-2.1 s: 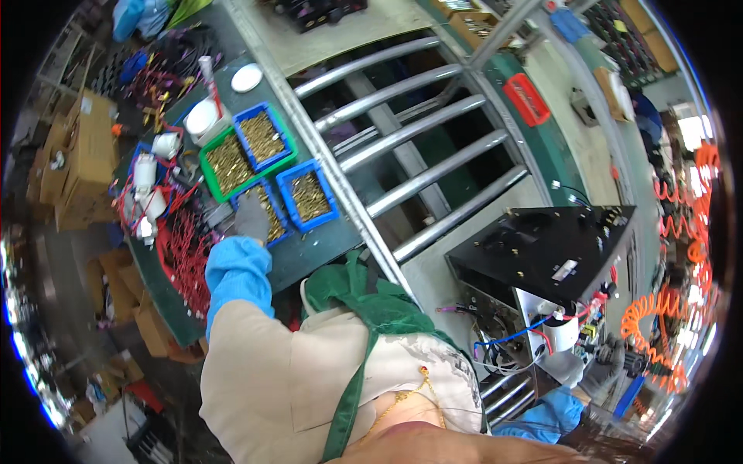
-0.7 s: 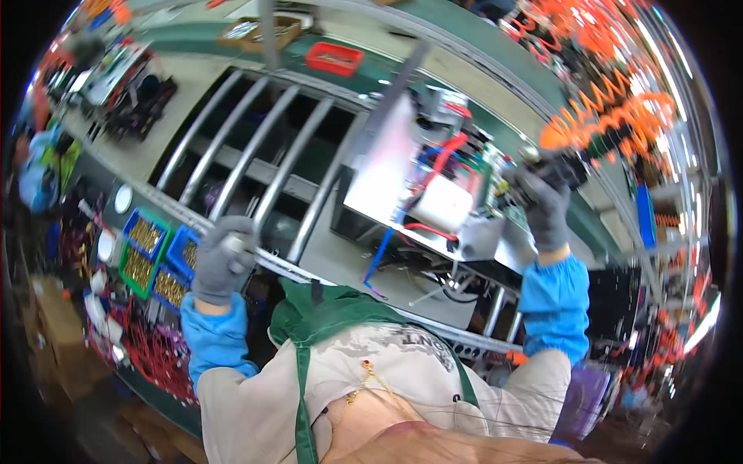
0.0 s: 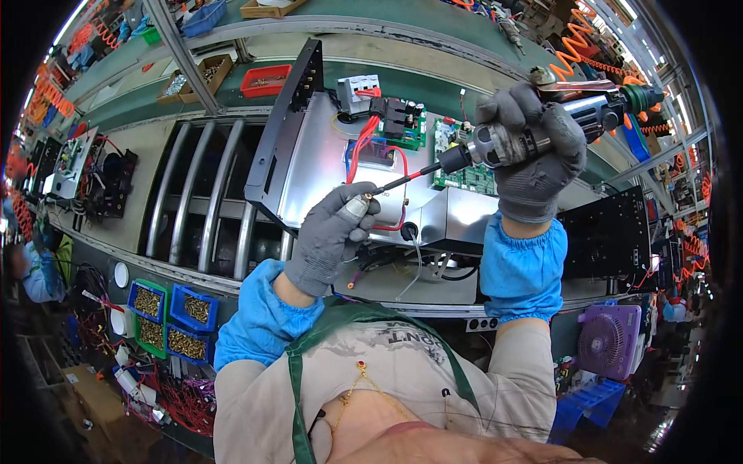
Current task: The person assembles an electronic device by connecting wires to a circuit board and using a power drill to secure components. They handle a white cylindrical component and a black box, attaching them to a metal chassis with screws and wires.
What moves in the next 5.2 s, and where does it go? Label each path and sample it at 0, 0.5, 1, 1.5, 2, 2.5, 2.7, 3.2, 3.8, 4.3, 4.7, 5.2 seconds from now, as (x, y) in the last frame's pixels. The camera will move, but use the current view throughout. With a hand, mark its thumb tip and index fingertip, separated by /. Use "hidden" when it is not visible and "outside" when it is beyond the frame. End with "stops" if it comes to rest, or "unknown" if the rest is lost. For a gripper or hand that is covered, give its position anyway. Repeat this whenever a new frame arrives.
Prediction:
pneumatic screwdriver: (555, 128) (550, 130) (553, 99) (518, 105) (495, 107) (474, 110) (471, 110) (443, 118) (472, 104) (449, 83) (483, 73) (489, 79)
brass screw: (368, 197) (377, 195) (419, 175) (418, 181) (408, 186) (402, 192) (402, 193) (401, 192) (401, 190) hidden hidden hidden
left hand: (359, 200)/(372, 188) (366, 198)/(377, 191) (369, 217)/(378, 188) (357, 214)/(376, 166) (362, 211)/(372, 159) (363, 209)/(372, 156) (362, 207)/(374, 155) (360, 207)/(369, 161) (372, 210)/(371, 156) (303, 178)/(343, 173) (320, 187)/(339, 178) (330, 180)/(339, 182)
right hand: (564, 121)/(542, 87) (564, 131)/(538, 106) (524, 97)/(493, 95) (486, 104)/(474, 103) (477, 100)/(459, 104) (446, 114)/(435, 106) (433, 120)/(431, 105) (410, 156)/(409, 125) (437, 120)/(436, 105) (418, 96)/(387, 85) (447, 84)/(438, 89) (455, 88)/(454, 103)

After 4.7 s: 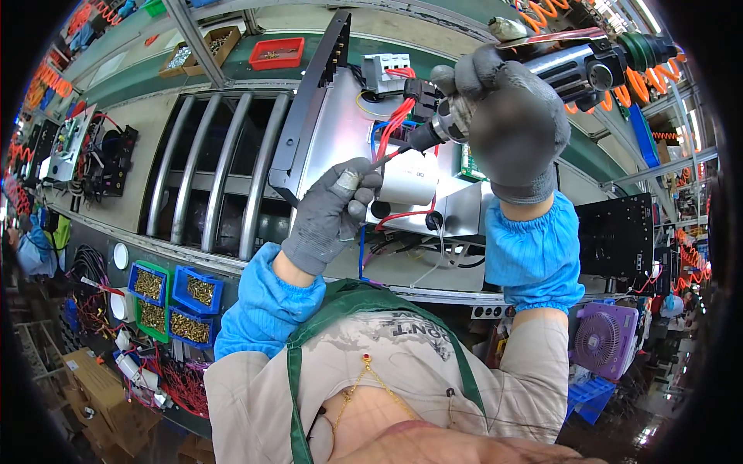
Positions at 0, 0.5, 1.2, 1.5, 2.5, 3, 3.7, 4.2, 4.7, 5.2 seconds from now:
pneumatic screwdriver: (551, 81) (555, 88) (462, 43) (432, 46) (418, 52) (412, 51) (605, 147) (608, 149) (616, 153) (513, 104)
brass screw: hidden hidden hidden hidden hidden hidden (379, 175) (401, 182) (478, 184) hidden
left hand: (346, 171)/(366, 162) (357, 164)/(365, 166) (386, 218)/(364, 209) (383, 205)/(373, 198) (382, 208)/(373, 200) (381, 206)/(369, 202) (385, 187)/(394, 168) (406, 192)/(418, 185) (396, 192)/(416, 158) (378, 198)/(398, 154)
right hand: (515, 85)/(502, 87) (520, 90)/(514, 103) (414, 55)/(393, 66) (386, 64)/(377, 67) (363, 95)/(369, 68) (366, 81)/(366, 55) (624, 151)/(584, 116) (607, 153)/(595, 107) (613, 156)/(592, 107) (474, 126)/(474, 108)

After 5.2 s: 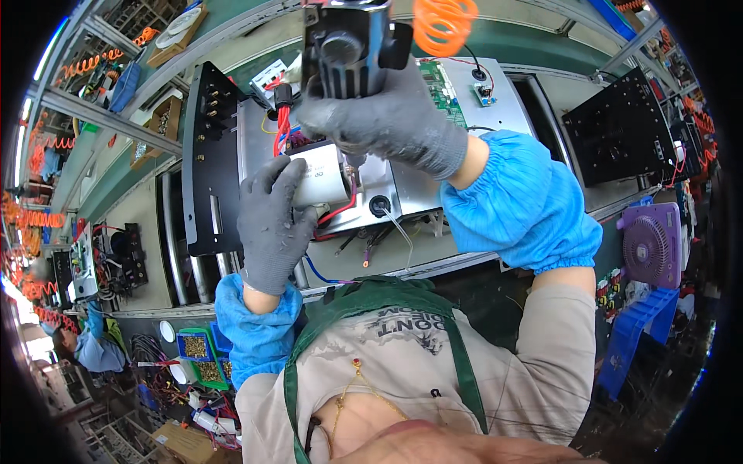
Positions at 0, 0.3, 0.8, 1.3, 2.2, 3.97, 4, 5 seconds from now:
pneumatic screwdriver: (346, 56) (331, 78) (349, 73) (355, 73) (345, 81) (272, 69) (275, 72) (285, 62)
white cylindrical capacitor: (319, 175) (318, 185) (319, 184) (320, 184) (328, 197) hidden hidden hidden
left hand: (310, 211)/(300, 164) (313, 211)/(295, 167) (317, 214)/(300, 166) (317, 213)/(300, 167) (326, 205)/(333, 154) (350, 69)/(266, 11) (351, 68)/(267, 10) (369, 79)/(297, 10)
right hand: (303, 117)/(309, 91) (297, 138)/(299, 110) (306, 132)/(312, 103) (305, 138)/(311, 106) (303, 143)/(305, 111) (278, 176)/(264, 71) (278, 176)/(265, 69) (290, 176)/(269, 97)

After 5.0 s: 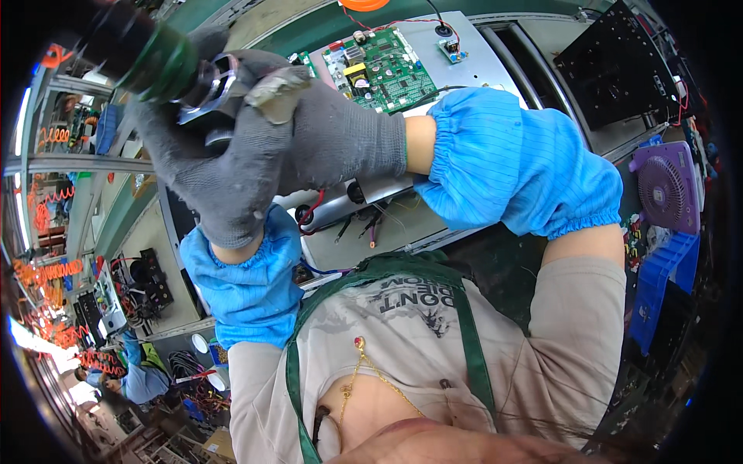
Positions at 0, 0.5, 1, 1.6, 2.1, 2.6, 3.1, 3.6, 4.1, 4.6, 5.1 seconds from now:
pneumatic screwdriver: (203, 87) (245, 98) (256, 83) (252, 89) (251, 92) (280, 50) (255, 66) (260, 75) (293, 51) (296, 37) (319, 9)
white circuit breaker with red wires: (222, 95) (222, 95) (222, 95) (222, 95) (222, 95) (222, 95) (222, 95) (222, 95) (222, 95) (244, 86) (264, 49)
white cylindrical capacitor: hidden (284, 193) (304, 181) (300, 181) (303, 183) (297, 172) (295, 174) (297, 176) (287, 188) stops
left hand: (276, 78)/(188, 39) (216, 146)/(159, 86) (282, 166)/(273, 150) (279, 167)/(268, 149) (279, 167)/(269, 155) (274, 163)/(275, 143) (271, 166)/(269, 147) (277, 164)/(271, 153) (261, 162)/(256, 148) (263, 68)/(243, 72) (292, 74)/(248, 30)
right hand: (249, 188)/(211, 118) (257, 177)/(244, 140) (254, 168)/(252, 145) (263, 168)/(259, 148) (270, 184)/(256, 149) (246, 105)/(251, 85) (259, 149)/(252, 121) (260, 156)/(254, 130) (255, 128)/(245, 79) (270, 104)/(262, 69) (296, 54)/(286, 28)

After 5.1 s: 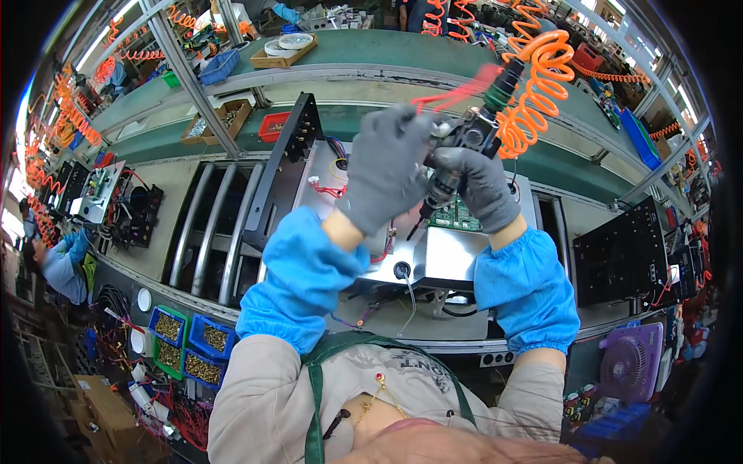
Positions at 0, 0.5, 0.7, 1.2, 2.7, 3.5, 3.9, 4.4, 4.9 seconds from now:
pneumatic screwdriver: (470, 139) (456, 147) (453, 141) (391, 144) (309, 176) (320, 172) (320, 177) (345, 166) (408, 196)
white circuit breaker with red wires: (416, 133) (386, 146) (358, 145) (334, 185) (300, 221) (285, 222) (285, 237) (284, 254) (284, 254)
left hand: (420, 164)/(423, 117) (395, 180)/(360, 127) (375, 166)/(325, 130) (361, 232)/(350, 186) (322, 252)/(323, 239) (295, 277)/(286, 252) (178, 329)/(179, 330) stops
right hand: (443, 157)/(442, 134) (430, 173)/(427, 129) (414, 181)/(409, 115) (370, 198)/(345, 151) (296, 209)/(292, 188) (315, 177)/(308, 162) (312, 191)/(313, 166) (330, 190)/(337, 145) (375, 213)/(398, 159)

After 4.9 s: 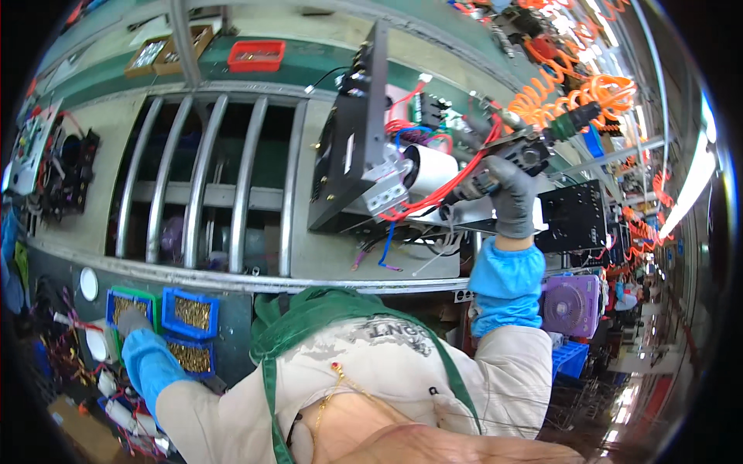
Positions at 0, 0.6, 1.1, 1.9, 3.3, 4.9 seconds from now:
pneumatic screwdriver: (519, 157) (537, 201) (576, 221) (556, 206) (550, 193) (568, 47)
white circuit breaker with red wires: (387, 189) (387, 189) (387, 189) (387, 189) (387, 189) (391, 164)
brass screw: hidden hidden (349, 223) (365, 223) (352, 214) hidden
left hand: (134, 315)/(134, 316) (136, 276)/(130, 269) (343, 232)/(342, 222) (356, 232)/(361, 218) (348, 229)/(347, 205) (375, 182)/(384, 155)
right hand: (495, 165)/(501, 123) (499, 217)/(507, 178) (576, 224)/(589, 173) (552, 211)/(553, 157) (552, 194)/(547, 155) (637, 68)/(624, 39)

